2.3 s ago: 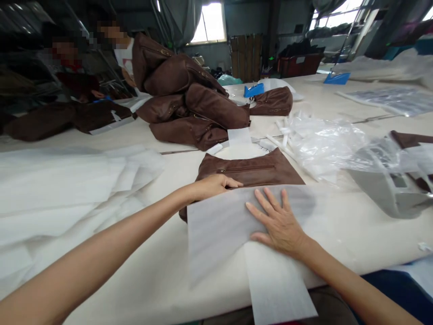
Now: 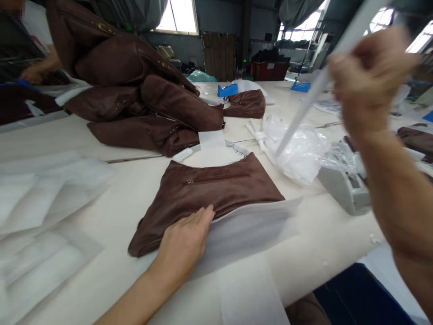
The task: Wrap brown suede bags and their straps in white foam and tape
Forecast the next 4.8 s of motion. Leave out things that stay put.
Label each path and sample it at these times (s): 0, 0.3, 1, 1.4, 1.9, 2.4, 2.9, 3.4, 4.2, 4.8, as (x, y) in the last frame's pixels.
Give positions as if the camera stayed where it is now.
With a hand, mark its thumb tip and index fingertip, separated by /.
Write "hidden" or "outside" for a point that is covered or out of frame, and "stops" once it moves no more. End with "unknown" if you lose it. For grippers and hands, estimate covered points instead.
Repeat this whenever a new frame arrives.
brown suede bag: (210, 197) (208, 197) (213, 204) (212, 206) (217, 208) (213, 204) stops
wide white foam sheet: (240, 230) (238, 226) (228, 235) (231, 238) (231, 251) (251, 238) stops
long white foam strip: (249, 293) (249, 293) (249, 293) (249, 293) (249, 293) (249, 293) (203, 147) (206, 144) (225, 200) (229, 212)
left hand: (201, 222)/(213, 212) (208, 220)/(209, 218) (207, 242)/(218, 233) (210, 244)/(220, 235) (217, 258)/(218, 240) (214, 241)/(220, 213) (222, 246)/(232, 223) (222, 241)/(232, 225) (221, 243)/(224, 218) (221, 245)/(230, 229)

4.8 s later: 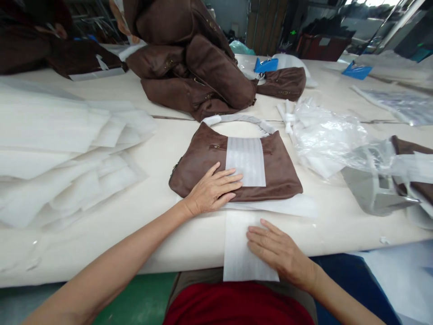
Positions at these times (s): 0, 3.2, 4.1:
long white foam strip: (245, 172) (250, 160) (244, 168)
piece of clear tape: hidden (394, 226) (247, 157)
left hand: (233, 195)/(242, 186) (243, 185)/(252, 168) (245, 192)/(248, 172)
right hand: (268, 254)/(249, 248) (400, 211)/(409, 229) (253, 159)/(253, 161)

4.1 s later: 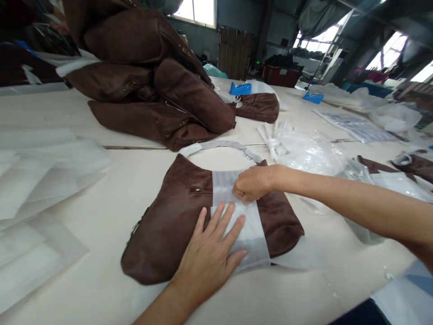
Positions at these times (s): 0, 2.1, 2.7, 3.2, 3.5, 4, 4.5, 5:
piece of clear tape: (238, 197) (248, 203) stops
piece of clear tape: hidden (410, 271) (224, 204) (228, 214) (230, 221) (233, 237) (238, 237) (231, 240)
left hand: (243, 251)/(244, 220) (240, 246)/(241, 217) (245, 254)/(238, 221) (246, 255)/(238, 223) (244, 255)/(238, 222) (238, 243)/(236, 230) (228, 237)/(236, 228) (233, 239)/(235, 233)
right hand: (247, 201)/(246, 202) (420, 258)/(418, 272) (234, 206)/(233, 212) (257, 241)/(259, 240) (230, 221)/(234, 221) (230, 238)/(239, 240) (235, 241)/(248, 239) (229, 241)/(239, 245)

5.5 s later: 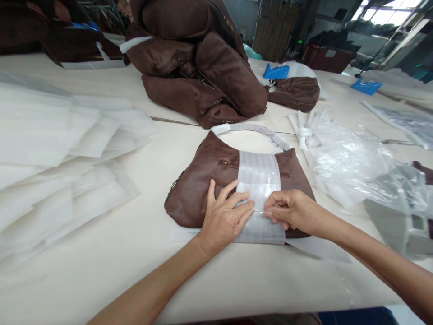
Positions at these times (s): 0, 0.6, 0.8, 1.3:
piece of clear tape: (260, 211) (256, 196) (244, 181) (247, 174)
left hand: (251, 210)/(254, 206) (240, 211)/(250, 207) (236, 210)/(247, 199) (240, 211)/(254, 199)
right hand: (263, 214)/(269, 216) (270, 206)/(274, 211) (257, 185)/(257, 189) (248, 170)/(250, 159)

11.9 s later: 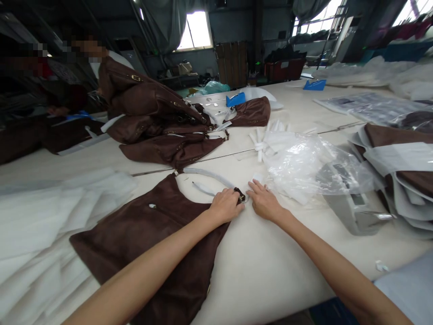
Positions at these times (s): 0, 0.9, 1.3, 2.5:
brown suede bag: (152, 244) (162, 217) (169, 205) (216, 212)
white hang tag: (256, 183) (231, 232) stops
small white foam sheet: hidden hidden (294, 183) (273, 240)
left hand: (242, 205)/(240, 202) (241, 201)/(237, 203) (237, 200)/(239, 198) (234, 191)/(234, 192)
right hand: (256, 198)/(245, 195) (227, 242)/(231, 238) (298, 195)/(299, 186) (303, 231)/(298, 225)

